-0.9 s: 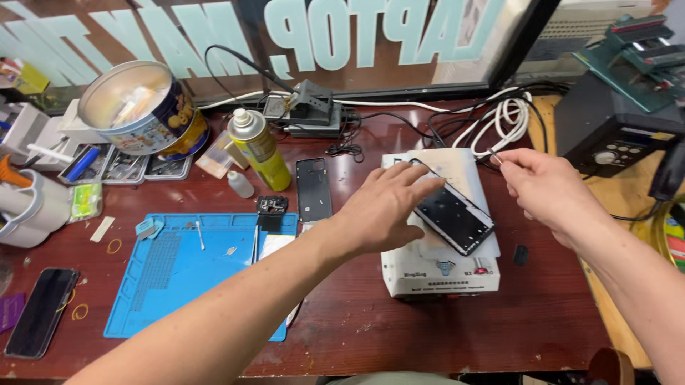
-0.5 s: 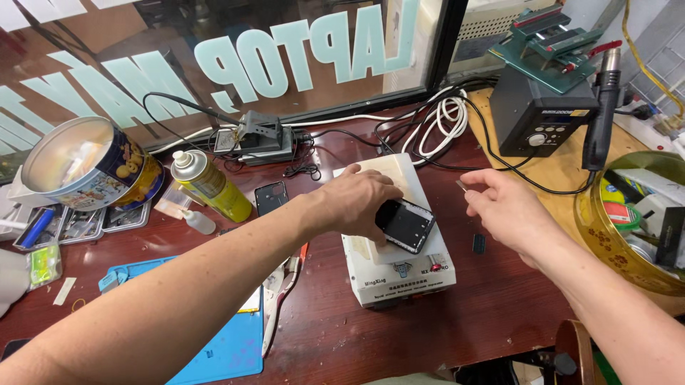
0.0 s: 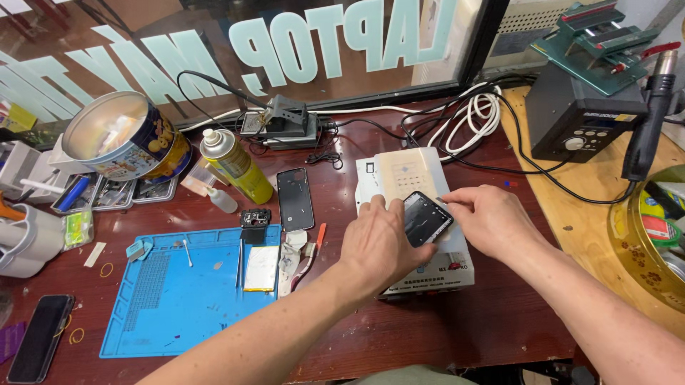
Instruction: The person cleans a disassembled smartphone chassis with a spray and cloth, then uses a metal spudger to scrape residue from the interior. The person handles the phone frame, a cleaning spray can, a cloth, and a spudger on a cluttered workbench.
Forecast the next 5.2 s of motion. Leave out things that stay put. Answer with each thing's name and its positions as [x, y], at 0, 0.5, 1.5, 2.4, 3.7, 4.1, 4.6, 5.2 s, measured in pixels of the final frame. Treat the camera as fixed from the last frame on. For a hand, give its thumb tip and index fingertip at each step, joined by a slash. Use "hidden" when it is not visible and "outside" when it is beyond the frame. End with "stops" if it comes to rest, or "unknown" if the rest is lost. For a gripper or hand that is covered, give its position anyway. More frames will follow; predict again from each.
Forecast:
black and silver phone chassis: [412, 227] [408, 233] [417, 229] [415, 228] [414, 197] stops
flat metal spudger: [441, 200] hidden hidden hidden [386, 165] [225, 260] [212, 288] [212, 288]
small white cleaning cloth: [289, 260] [289, 260] [289, 260] [289, 260] [289, 260] [289, 260] [278, 261] [244, 182]
left hand: [434, 252]/[394, 217] [433, 259]/[391, 227] [434, 257]/[395, 223] [434, 256]/[393, 225] [378, 181]/[378, 180] [224, 264]/[228, 270] [272, 260]/[268, 245] [234, 181]/[233, 172]
right hand: [449, 207]/[446, 198] [439, 210]/[435, 203] [446, 189]/[441, 180] [456, 218]/[449, 212] [386, 157]/[388, 156] [280, 229]/[283, 230] [297, 227]/[300, 229] [241, 167]/[240, 157]

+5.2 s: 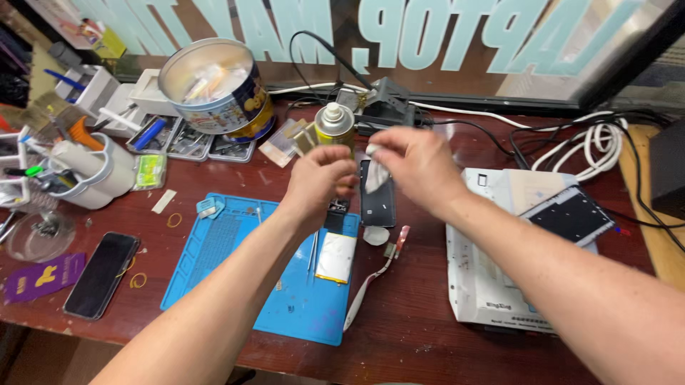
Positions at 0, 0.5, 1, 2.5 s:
black and silver phone chassis: [557, 222] hidden hidden [569, 239]
small white cleaning cloth: [376, 172] [324, 107] [318, 106] [590, 226]
left hand: [353, 165]/[349, 155] [349, 136]/[325, 109] [342, 140]/[317, 116] [565, 243]/[576, 219]
right hand: [377, 155]/[375, 143] [328, 109]/[328, 102] [319, 107]/[320, 102] [609, 211]/[603, 203]

